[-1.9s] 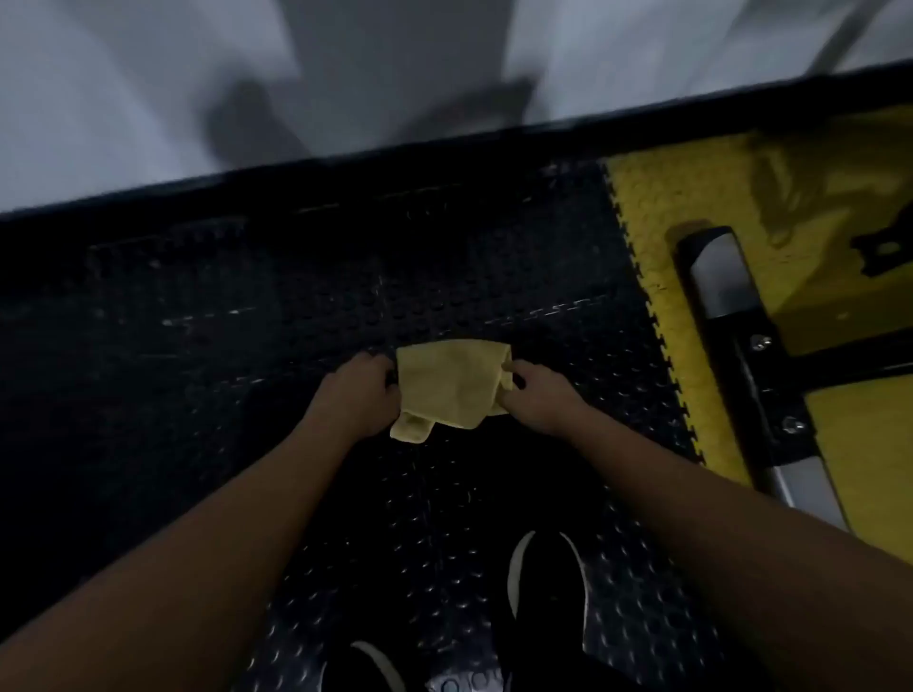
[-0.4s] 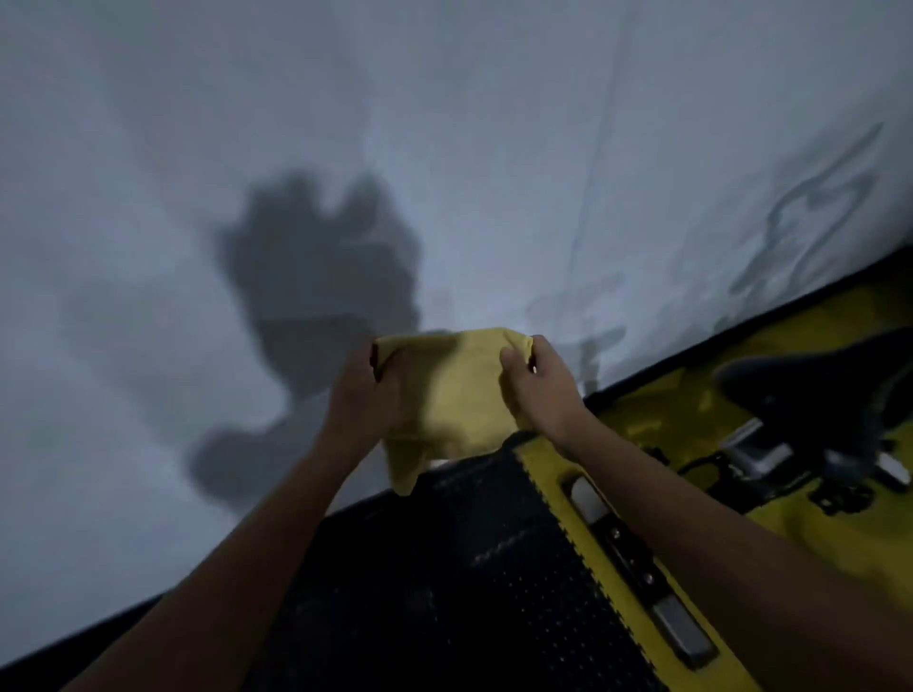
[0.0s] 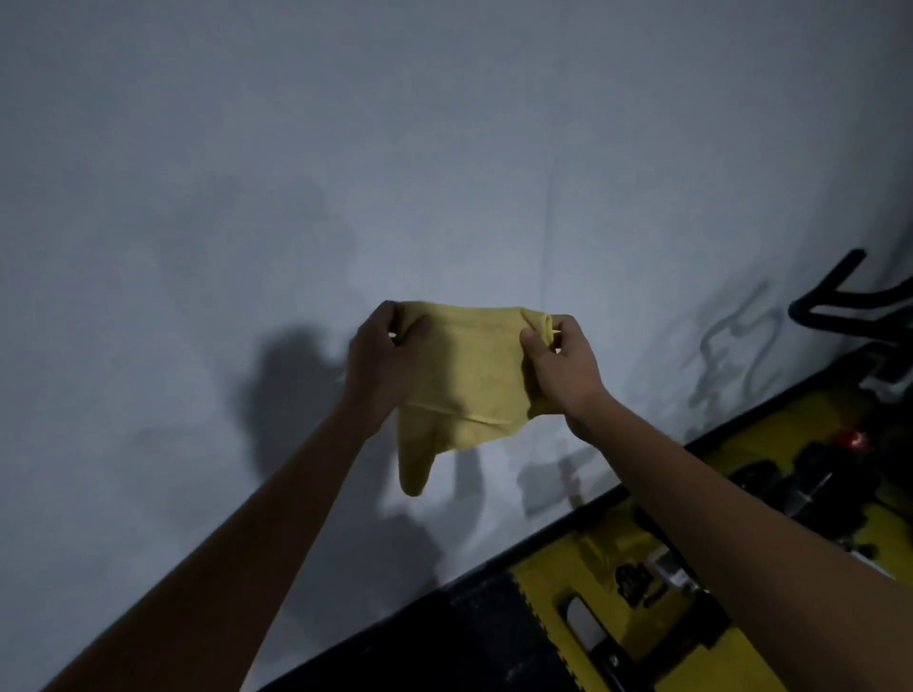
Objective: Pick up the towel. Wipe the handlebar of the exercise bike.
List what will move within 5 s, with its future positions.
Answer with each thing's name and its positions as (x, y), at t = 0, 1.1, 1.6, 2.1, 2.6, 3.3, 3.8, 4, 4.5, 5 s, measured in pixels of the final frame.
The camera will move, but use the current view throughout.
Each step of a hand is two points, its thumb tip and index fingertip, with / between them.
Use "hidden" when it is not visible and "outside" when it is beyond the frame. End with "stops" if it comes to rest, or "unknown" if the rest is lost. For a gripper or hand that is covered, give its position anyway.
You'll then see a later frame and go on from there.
yellow towel: (468, 375) (806, 319) outside outside outside (876, 259) (850, 269) (859, 272) (853, 287) (840, 294)
left hand: (422, 321)/(414, 328) (786, 246)/(811, 231) outside outside outside (853, 224)/(841, 230) (828, 246)/(821, 255) (845, 248)/(845, 253) (866, 255)/(840, 264) (832, 286)/(811, 297)
right hand: (530, 326)/(534, 329) (837, 256)/(793, 274) outside outside outside (906, 246)/(896, 246) (881, 253)/(882, 257) (906, 257)/(907, 254) outside outside

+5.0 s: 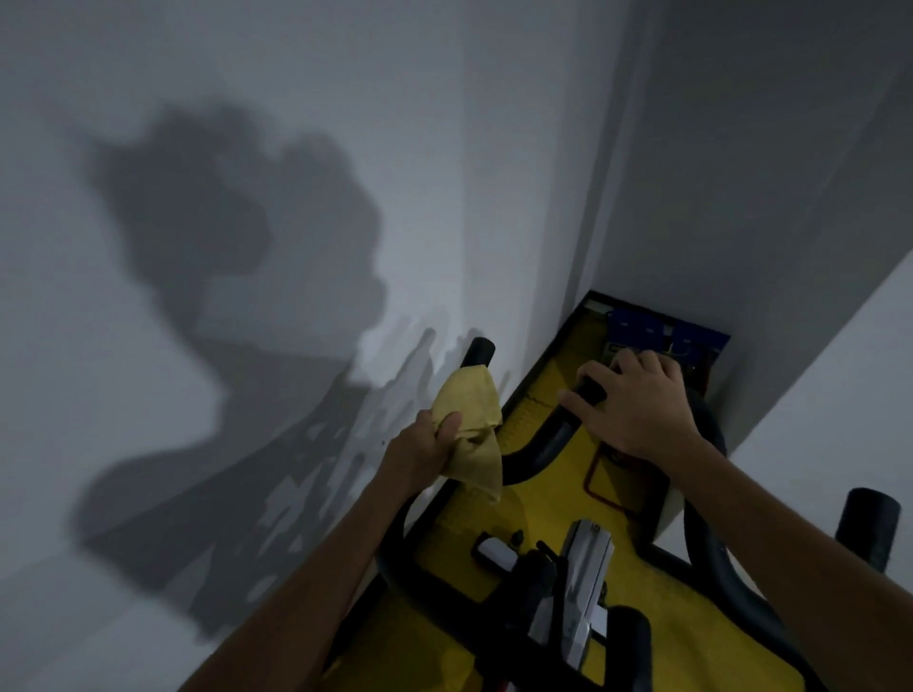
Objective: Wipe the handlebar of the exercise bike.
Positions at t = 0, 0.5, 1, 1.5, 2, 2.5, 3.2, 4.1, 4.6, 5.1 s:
yellow towel: (471, 425) (497, 389) (478, 390) (471, 399) (464, 403) (457, 407) (422, 480) (424, 533) (441, 493) (485, 406)
left hand: (454, 419)/(436, 428) (498, 340)/(478, 360) (468, 369)/(457, 395) (466, 396)/(447, 418) unknown
right hand: (563, 390)/(582, 376) (568, 392)/(577, 380) (563, 390)/(575, 385) (560, 391)/(570, 386) (560, 385)/(580, 399) (564, 389)/(568, 395) (573, 398)/(570, 392) (573, 397)/(572, 394) (568, 387)/(577, 396) (569, 388)/(585, 402)

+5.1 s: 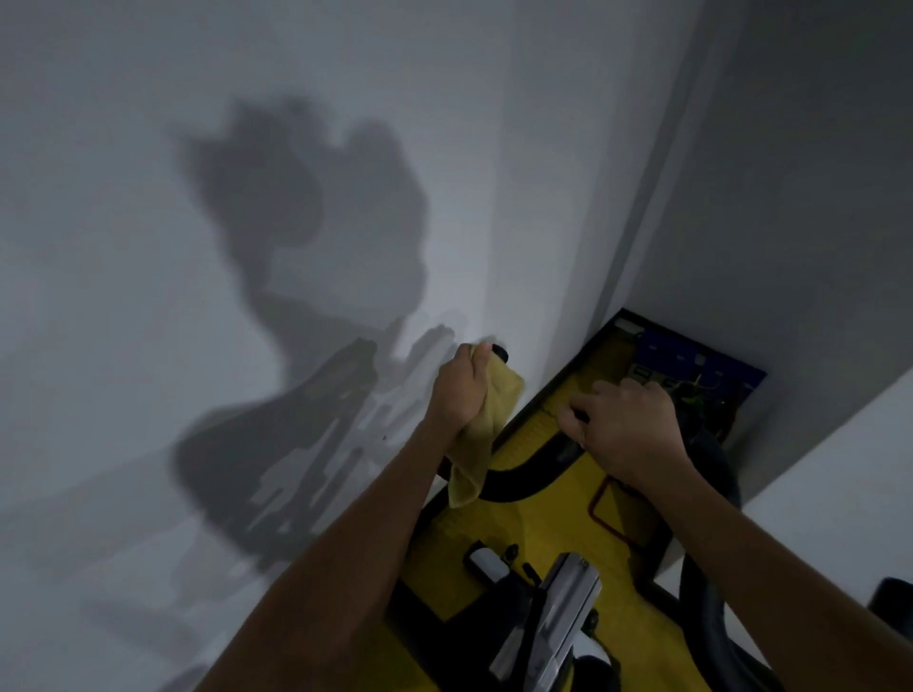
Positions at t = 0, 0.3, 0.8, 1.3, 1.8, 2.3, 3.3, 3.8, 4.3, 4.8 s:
yellow towel: (485, 417) (495, 404) (475, 413) (443, 433) (399, 487) (397, 508) (462, 431) (468, 417) (452, 403) (485, 407)
left hand: (484, 342)/(483, 365) (502, 333)/(489, 358) (450, 409)/(440, 380) (411, 446)/(396, 422) (376, 451)/(374, 479) (370, 491)/(363, 472) (453, 368)/(458, 396) (460, 385)/(452, 420) (421, 349)/(436, 368) (453, 330)/(484, 354)
right hand: (574, 411)/(589, 428) (568, 410)/(585, 427) (575, 413)/(579, 421) (578, 414)/(588, 425) (586, 435)/(587, 429) (577, 425)/(572, 405) (562, 405)/(576, 419) (571, 409)/(583, 420) (545, 403)/(551, 402) (489, 371)/(507, 363)

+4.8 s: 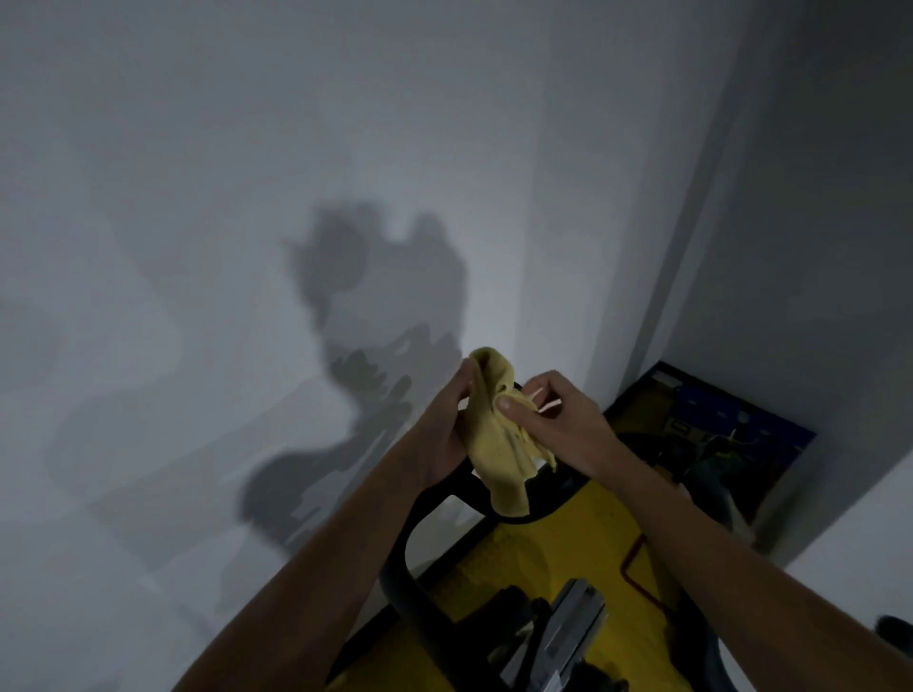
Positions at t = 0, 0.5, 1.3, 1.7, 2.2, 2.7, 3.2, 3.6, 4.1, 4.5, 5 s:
yellow towel: (499, 431) (483, 434) (479, 449) (488, 456) (511, 454) (419, 450) (475, 466) (504, 478) (485, 493) (450, 519) (493, 469)
left hand: (475, 363)/(503, 386) (451, 393)/(469, 394) (409, 400)/(413, 382) (505, 418)/(500, 413) (442, 387)/(450, 382) (359, 321)/(368, 315) (452, 348)/(455, 345) (502, 393)/(496, 410) (481, 424)/(467, 462) (426, 482)/(423, 488) (501, 383)/(510, 403)
right hand: (502, 397)/(520, 393) (534, 374)/(530, 390) (538, 356)/(518, 367) (509, 373)/(491, 385) (531, 352)/(525, 359) (510, 387)/(512, 408) (553, 397)/(552, 405) (559, 398)/(560, 399) (569, 409)/(572, 420) (564, 426)/(603, 455) (577, 426)/(616, 461)

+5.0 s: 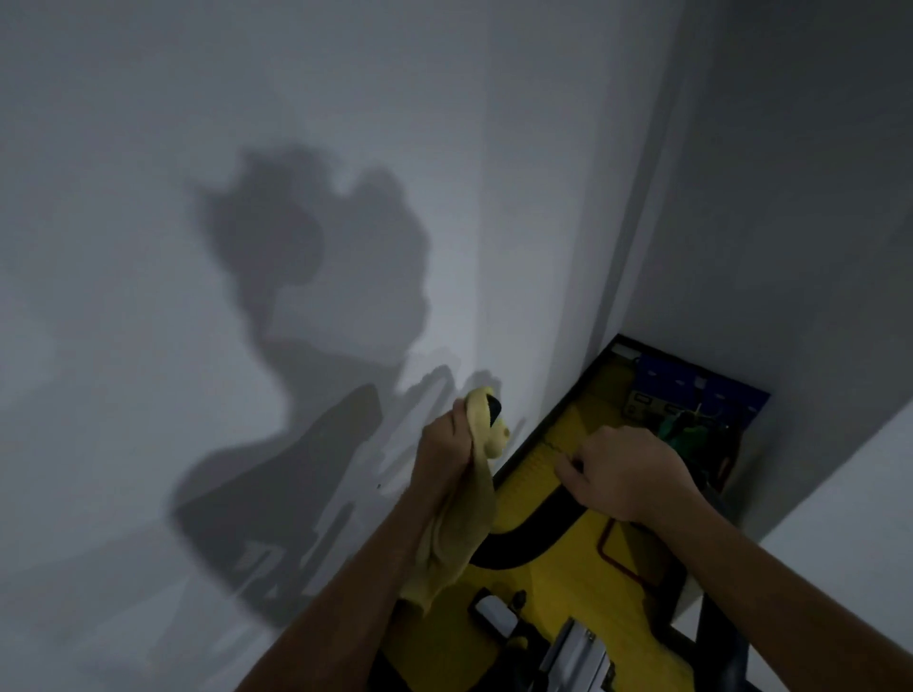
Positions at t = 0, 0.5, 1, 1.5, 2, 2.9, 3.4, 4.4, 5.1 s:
yellow towel: (464, 502) (446, 513) (410, 569) (461, 486) (431, 523) (456, 492) (400, 558) (436, 510) (391, 590)
left hand: (464, 400)/(477, 422) (468, 439)/(445, 482) (404, 503)/(391, 551) (465, 396)/(465, 425) (460, 452)/(435, 471) (473, 387)/(466, 416) (413, 506)/(402, 514) (450, 413)/(451, 455) (401, 513)/(386, 548)

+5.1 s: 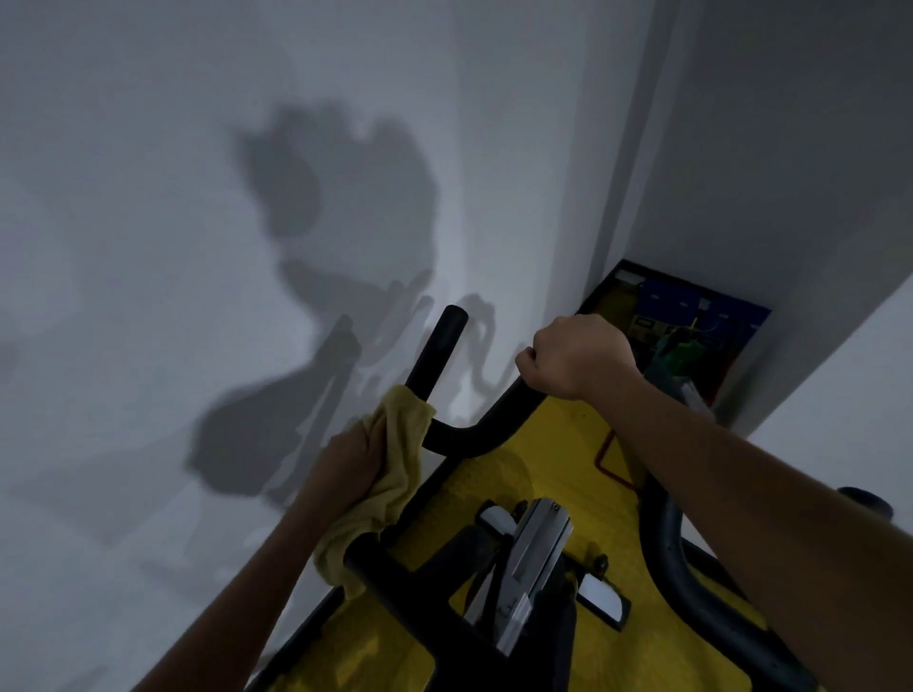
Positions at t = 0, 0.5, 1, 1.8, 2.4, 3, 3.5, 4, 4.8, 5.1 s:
yellow towel: (382, 481) (431, 409) (421, 411) (435, 404) (385, 463) (429, 410) (427, 403) (392, 455) (428, 405) (408, 427)
left hand: (386, 415)/(378, 448) (458, 308)/(450, 317) (418, 347)/(425, 403) (460, 299)/(458, 321) (388, 425)/(368, 391) (445, 321)/(438, 346) (425, 334)/(418, 363) (387, 415)/(379, 417) (428, 335)/(424, 340) (404, 386)/(394, 404)

